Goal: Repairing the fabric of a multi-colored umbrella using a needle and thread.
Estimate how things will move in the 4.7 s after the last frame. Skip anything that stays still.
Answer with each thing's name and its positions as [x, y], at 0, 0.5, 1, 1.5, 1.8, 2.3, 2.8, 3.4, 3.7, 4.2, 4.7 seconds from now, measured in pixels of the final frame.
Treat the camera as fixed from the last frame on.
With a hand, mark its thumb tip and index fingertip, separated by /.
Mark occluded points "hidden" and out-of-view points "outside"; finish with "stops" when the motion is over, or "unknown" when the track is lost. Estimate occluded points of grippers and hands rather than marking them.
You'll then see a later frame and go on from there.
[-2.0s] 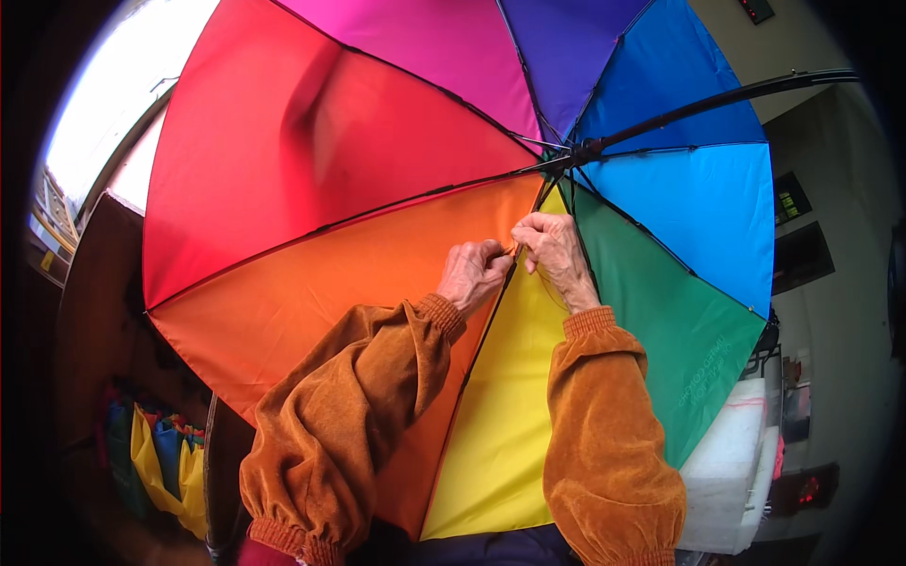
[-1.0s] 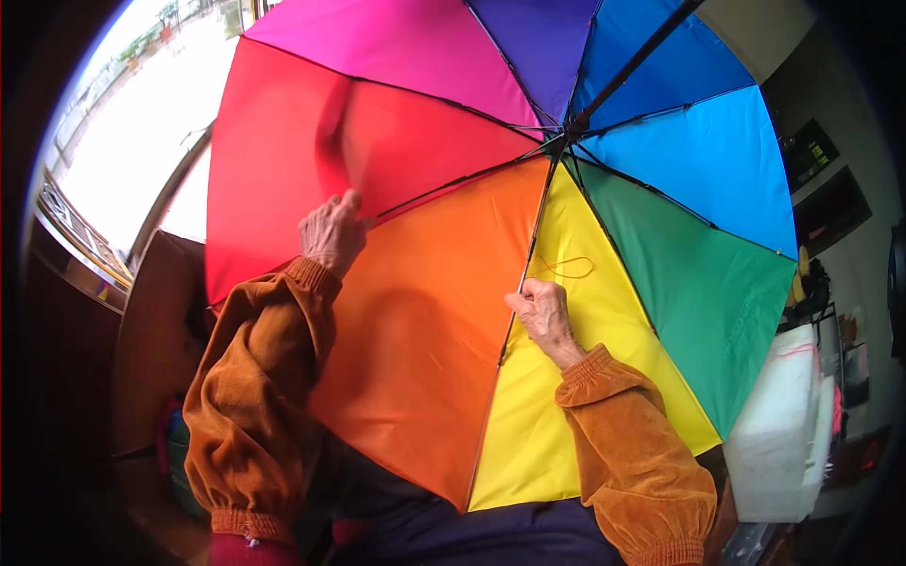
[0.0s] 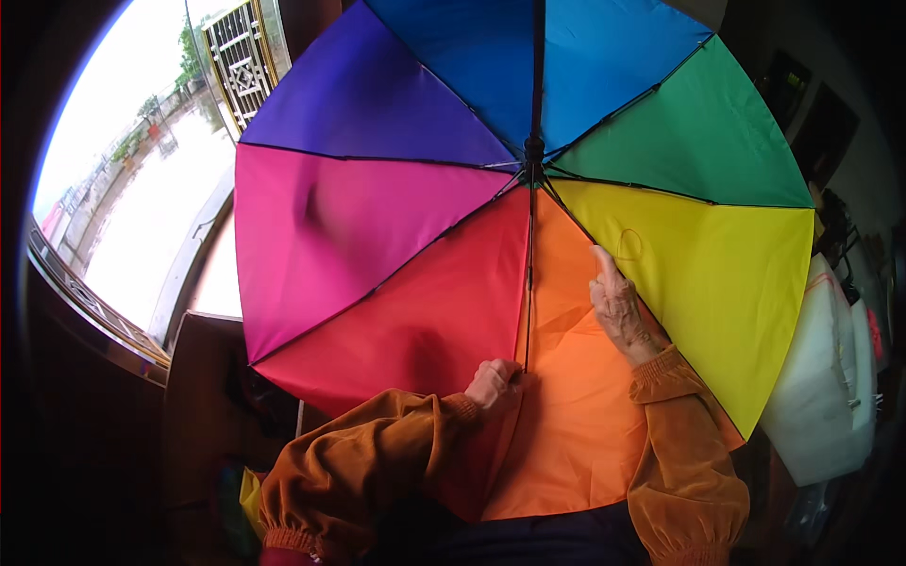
rainbow umbrella: [524, 219] [510, 213] [519, 229] [494, 232] [484, 239] [484, 246] [479, 250] [476, 253] [475, 250] [474, 250] [500, 237]
needle with red thread: [603, 255] [580, 277] [589, 284] [542, 269] [532, 276] [533, 267] [529, 276] [525, 275] [524, 275] [535, 262] [548, 263]
left hand: [518, 376]/[516, 377] [401, 252]/[394, 255] [507, 265]/[509, 274] [511, 262]/[515, 273] [513, 263]/[517, 272] [518, 252]/[519, 264] [511, 257]/[511, 261] [511, 256]/[512, 264] [509, 255]/[511, 263] [524, 257]/[524, 267] [531, 276]/[523, 279]
right hand: [596, 285]/[595, 255] [573, 297]/[576, 301] [585, 290]/[591, 295] [542, 267]/[553, 280] [534, 265]/[552, 284] [543, 274]/[538, 273] [536, 280]/[549, 291] [535, 279]/[546, 291] [533, 279]/[543, 291] [541, 267]/[546, 272] [561, 259]/[557, 259]

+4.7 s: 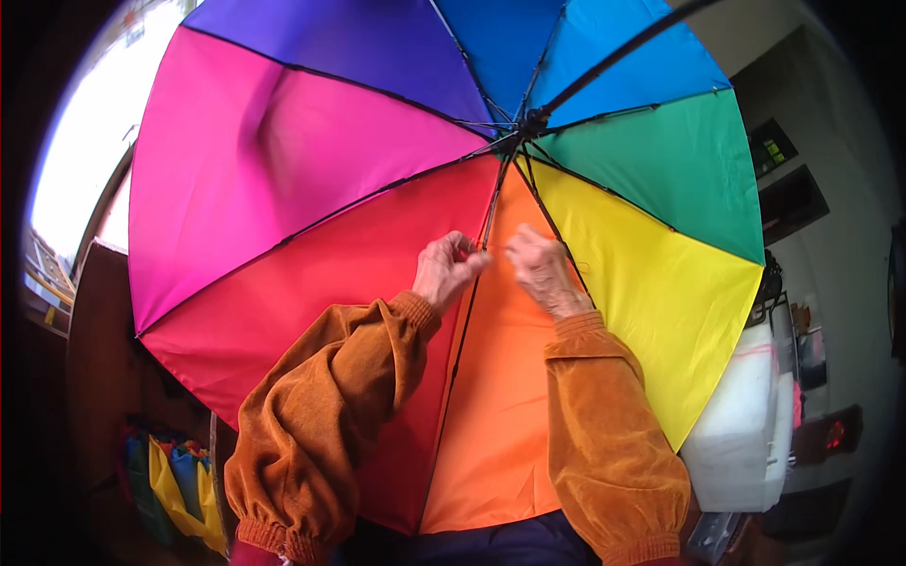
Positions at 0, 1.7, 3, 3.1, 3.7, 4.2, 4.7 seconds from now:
rainbow umbrella: [460, 205] [436, 199] [428, 198] [424, 201] [436, 198] [445, 192] [432, 197]
needle with red thread: [507, 249] [475, 243] [485, 242] [481, 242] [527, 245] [695, 303] [487, 243]
left hand: [485, 258]/[473, 259] [462, 233]/[463, 244] [458, 231]/[456, 238] [459, 230]/[456, 238] [470, 264]/[458, 263] [466, 271]/[455, 269] [467, 242]/[464, 255]
right hand: [522, 247]/[518, 248] [485, 249]/[486, 257] [495, 240]/[491, 240] [491, 239]/[487, 241] [537, 239]/[535, 239] [712, 287]/[709, 288] [497, 249]/[493, 255]

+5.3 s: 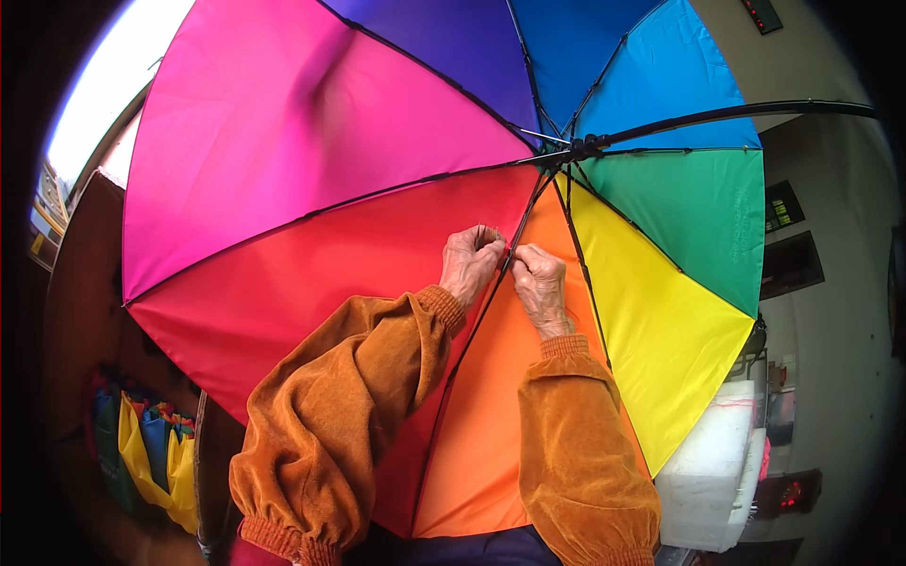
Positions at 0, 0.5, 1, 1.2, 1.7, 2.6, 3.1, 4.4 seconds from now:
rainbow umbrella: [460, 205] [471, 199] [485, 200] [473, 198] [465, 202] [457, 199] [465, 201] [463, 204]
needle with red thread: [510, 250] [509, 235] [673, 192] [800, 241] [547, 254] [506, 242] [645, 234] [646, 218]
small thread snips: hidden hidden hidden hidden [475, 231] [486, 241] [477, 255] hidden
left hand: [502, 238]/[501, 245] [500, 231]/[499, 239] [518, 248]/[506, 241] [509, 246]/[510, 232] [502, 230]/[497, 238] [505, 241]/[497, 251] [493, 216]/[489, 222] [498, 235]/[495, 239]
right hand: [521, 263]/[515, 260] [518, 242]/[517, 237] [673, 201]/[665, 209] [820, 228]/[818, 237] [557, 253]/[553, 259] [514, 249]/[512, 248] [677, 227]/[672, 229] [671, 210]/[669, 205]

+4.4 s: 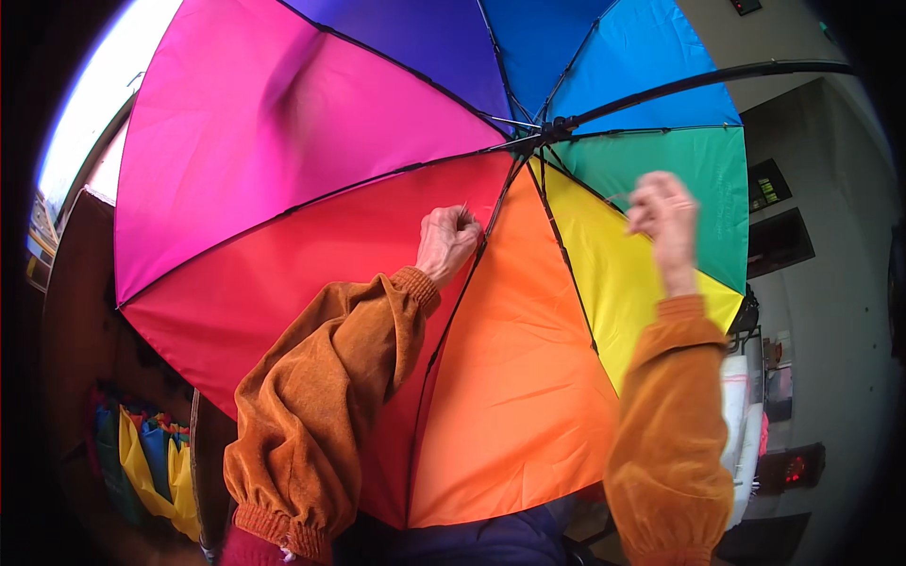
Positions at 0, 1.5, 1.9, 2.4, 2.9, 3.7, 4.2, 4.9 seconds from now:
rainbow umbrella: [446, 195] [439, 193] [444, 189] [442, 185] [436, 192] [456, 193] [471, 234] [446, 244]
needle with red thread: [627, 198] [494, 232] [732, 192] [463, 103] [428, 134] [633, 237] [607, 274] [654, 353]
small thread snips: hidden [463, 222] [459, 226] hidden hidden [442, 294] [418, 336] [417, 341]
left hand: [482, 224]/[480, 228] [488, 235]/[480, 243] [485, 234]/[476, 241] [478, 228]/[462, 232] [473, 236]/[469, 241] [456, 307]/[433, 308] [419, 348]/[415, 336] [441, 347]/[434, 352]
right hand: [651, 188]/[649, 184] [512, 219]/[510, 228] [797, 175]/[783, 184] outside unknown

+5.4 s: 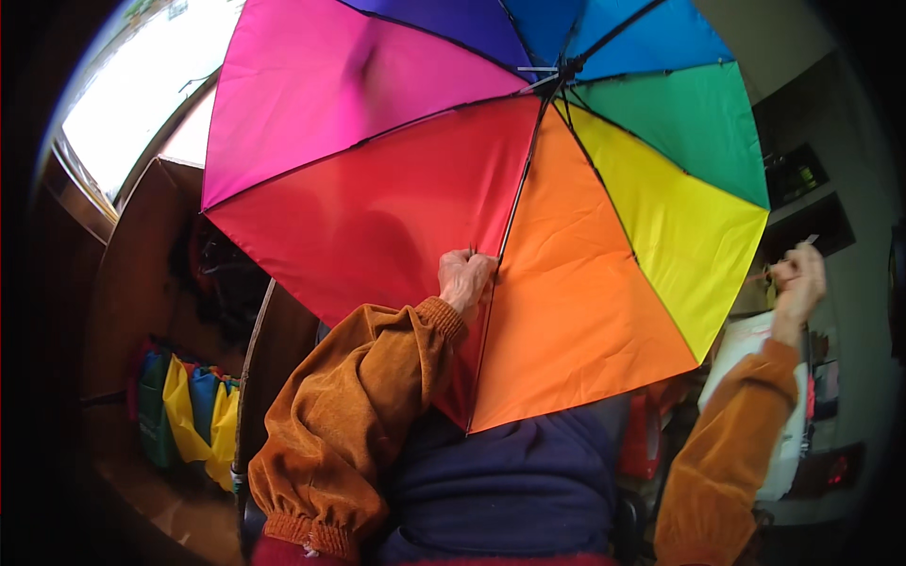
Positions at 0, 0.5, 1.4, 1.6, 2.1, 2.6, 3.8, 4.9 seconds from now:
rainbow umbrella: [495, 163] [495, 169] [502, 175] [490, 173] [486, 177] [482, 179] [505, 172] [519, 177]
needle with red thread: [804, 243] [506, 271] [509, 259] [509, 258] [506, 262] [508, 264] [679, 266] [508, 263]
left hand: [498, 265]/[495, 265] [488, 260]/[490, 263] [502, 252]/[501, 258] [494, 245]/[493, 256] [487, 243]/[486, 253] [493, 246]/[491, 256] [500, 260]/[496, 265] [495, 260]/[495, 259]
right hand: [793, 247]/[792, 242] [513, 270]/[520, 276] [515, 267]/[509, 269] [516, 254]/[513, 265] [512, 249]/[515, 269] [515, 248]/[516, 265] [694, 254]/[688, 250] [516, 274]/[519, 281]

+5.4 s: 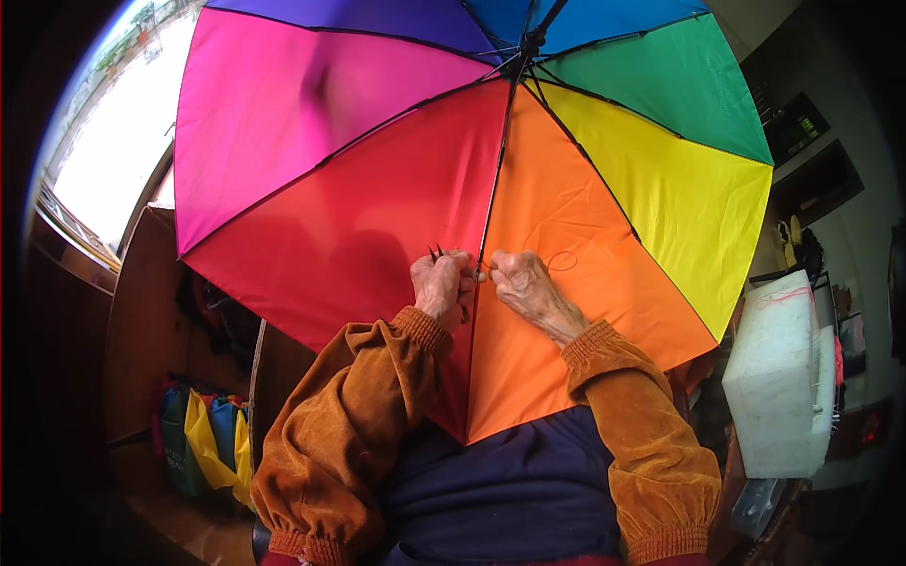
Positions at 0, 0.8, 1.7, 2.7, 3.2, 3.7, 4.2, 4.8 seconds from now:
rainbow umbrella: [481, 167] [482, 170] [468, 163] [453, 165] [472, 158] [473, 163] [468, 168] [458, 166]
needle with red thread: [487, 265] [488, 267] [492, 247] [485, 256] [530, 256] [722, 235] [497, 267] [496, 261]
small thread snips: [437, 258] [434, 257] [448, 253] [445, 257] [447, 255] [467, 256] [443, 259] [452, 256]
left hand: [464, 256]/[466, 258] [461, 255]/[461, 257] [473, 243]/[471, 251] [466, 247]/[462, 255] [481, 251]/[478, 259] [488, 266]/[481, 266] [469, 257]/[472, 262] [476, 248]/[479, 256]
right hand: [502, 269]/[507, 275] [501, 271]/[510, 280] [494, 242]/[502, 248] [490, 237]/[501, 263] [540, 246]/[539, 251] [728, 226]/[723, 224] [509, 270]/[521, 275] [506, 266]/[501, 264]

